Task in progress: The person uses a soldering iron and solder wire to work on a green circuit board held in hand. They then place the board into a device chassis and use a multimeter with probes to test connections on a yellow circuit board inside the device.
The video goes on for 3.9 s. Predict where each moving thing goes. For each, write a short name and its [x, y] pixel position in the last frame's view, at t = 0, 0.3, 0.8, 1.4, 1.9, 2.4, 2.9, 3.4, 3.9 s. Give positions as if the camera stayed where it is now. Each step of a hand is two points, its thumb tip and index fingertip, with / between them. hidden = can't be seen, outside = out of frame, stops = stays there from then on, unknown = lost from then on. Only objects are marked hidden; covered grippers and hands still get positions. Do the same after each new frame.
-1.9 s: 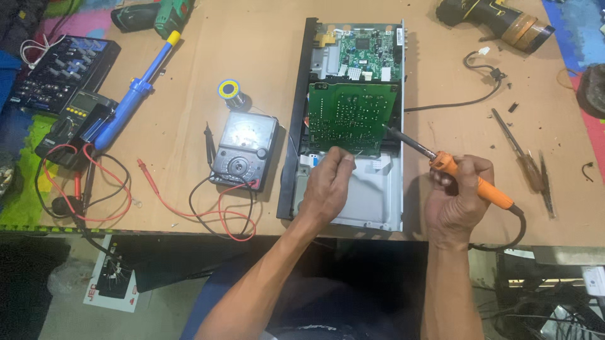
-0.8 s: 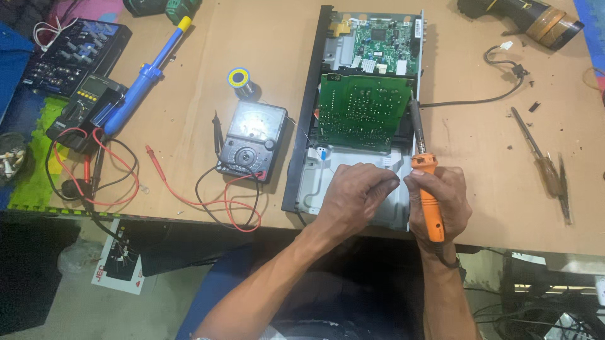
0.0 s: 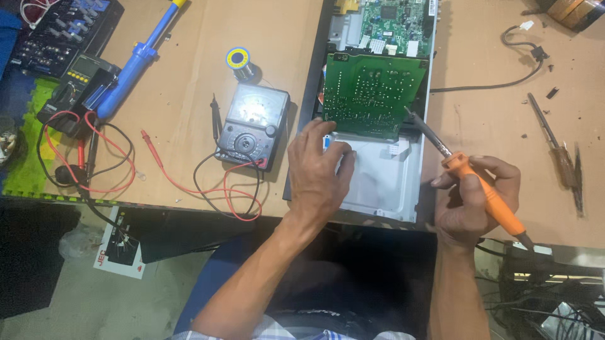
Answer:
orange soldering iron: [466, 174] [474, 173] outside outside outside outside outside outside outside
solder wire strand: [346, 142] [350, 131] [358, 135] [360, 134] [366, 138] hidden hidden hidden hidden
left hand: [347, 150]/[344, 151] [341, 137]/[338, 136] [346, 140]/[343, 138] [346, 141]/[342, 140] [351, 146]/[347, 145] [351, 145]/[342, 146] [351, 145]/[342, 144] [352, 145]/[347, 143] [354, 145]/[348, 141]
right hand: [467, 175]/[476, 162] [486, 177]/[482, 168] outside outside unknown

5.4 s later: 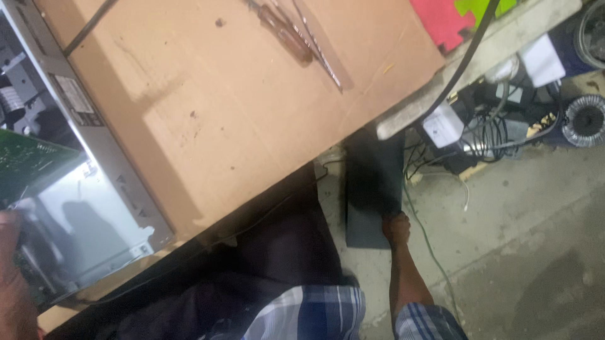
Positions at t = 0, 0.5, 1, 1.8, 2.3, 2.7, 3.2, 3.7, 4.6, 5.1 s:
black cover panel: [373, 189] [375, 196] [378, 224] [366, 222] [356, 220] hidden hidden hidden hidden hidden
right hand: [389, 213]/[391, 220] [398, 203]/[400, 207] [402, 247]/[400, 248] [380, 242]/[388, 244] [365, 237]/[364, 234] [287, 216]/[298, 225] outside outside [92, 226]/[53, 223] [88, 188]/[113, 149]

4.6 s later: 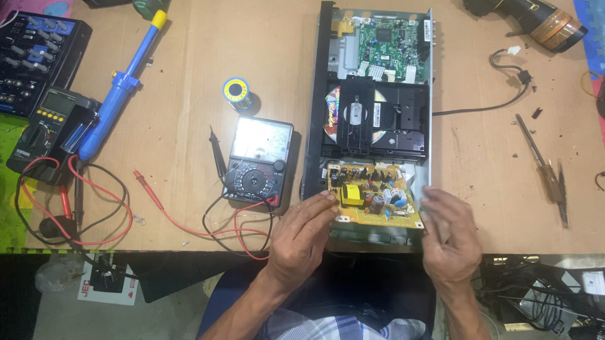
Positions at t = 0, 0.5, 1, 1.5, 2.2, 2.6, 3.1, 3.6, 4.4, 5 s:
green and yellow circuit board: [374, 195] [371, 197] [367, 199] stops
left hand: [332, 218]/[337, 208] [329, 222]/[335, 214] [328, 225]/[333, 223] [328, 227]/[334, 226] [329, 226]/[334, 225] [329, 225]/[332, 224] [327, 225]/[331, 225] [327, 225]/[329, 224] [329, 226]/[332, 225] [333, 228]/[337, 226]
right hand: [424, 216]/[425, 205] [423, 192]/[429, 177] [423, 194]/[430, 180] [421, 195]/[433, 180] [387, 188]/[389, 183] [388, 190]/[387, 183] [385, 189]/[381, 179] [372, 183]/[376, 179] [381, 189]/[364, 178] [383, 189]/[370, 170]

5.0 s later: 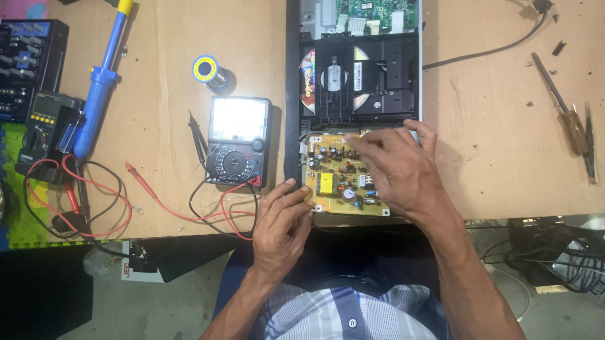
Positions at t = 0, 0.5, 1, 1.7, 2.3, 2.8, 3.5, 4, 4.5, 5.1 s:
left hand: [309, 207]/[311, 205] [313, 210]/[317, 203] [309, 211]/[311, 206] [307, 210]/[310, 205] [301, 209]/[304, 205] [299, 206]/[303, 205] [283, 219]/[285, 208] [216, 164]/[203, 153] [117, 118]/[125, 119] [264, 149]/[199, 113]
right hand: [364, 161]/[346, 142] [362, 164]/[351, 163] [353, 170]/[353, 165] [367, 170]/[359, 166] [400, 205]/[384, 198] [364, 220]/[384, 183] [367, 218]/[385, 193] [342, 261]/[352, 240] [305, 268]/[305, 257] [288, 290]/[288, 279]

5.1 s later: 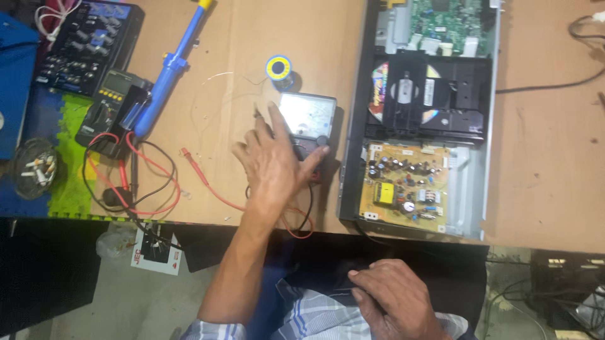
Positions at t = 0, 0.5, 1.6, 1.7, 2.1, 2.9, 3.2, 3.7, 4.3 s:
analog multimeter: [305, 132] [288, 118] outside outside [279, 103] [298, 164] stops
red test probe: [195, 167] [195, 167] hidden hidden [550, 293] [422, 203] [447, 198] [486, 189] [481, 183]
black test probe: [259, 119] hidden hidden hidden hidden hidden hidden [413, 170] [418, 156]
left hand: [328, 150]/[273, 107] [304, 136]/[269, 91] unknown
right hand: [354, 290]/[352, 279] [344, 263]/[347, 238] [368, 328]/[353, 239] outside/[406, 264] [582, 293]/[553, 260] [461, 285]/[443, 217] [445, 316]/[441, 238] [505, 213]/[505, 208] [487, 194]/[498, 186]

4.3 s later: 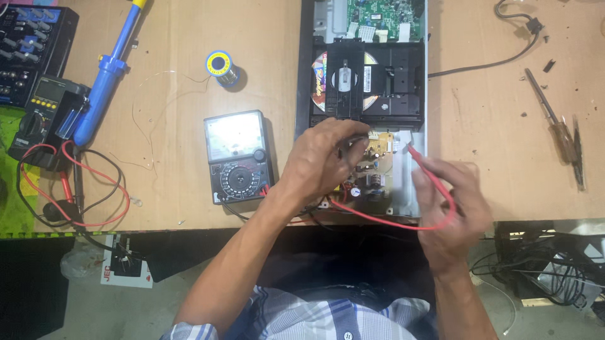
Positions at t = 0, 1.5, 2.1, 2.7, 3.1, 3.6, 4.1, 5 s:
red test probe: [423, 164] [443, 166] [400, 177] [399, 176] [396, 176] [402, 173] [406, 158] [404, 151]
black test probe: [353, 142] [343, 113] [365, 139] stops
left hand: [364, 141]/[368, 131] [356, 122]/[363, 106] [373, 142]/[374, 137] stops
right hand: [417, 173]/[425, 164] [436, 168]/[440, 162] [401, 178]/[401, 178] [400, 177]/[398, 177] [399, 177]/[398, 179] [406, 175]/[405, 172] [406, 155]/[407, 156] [403, 149]/[402, 151]

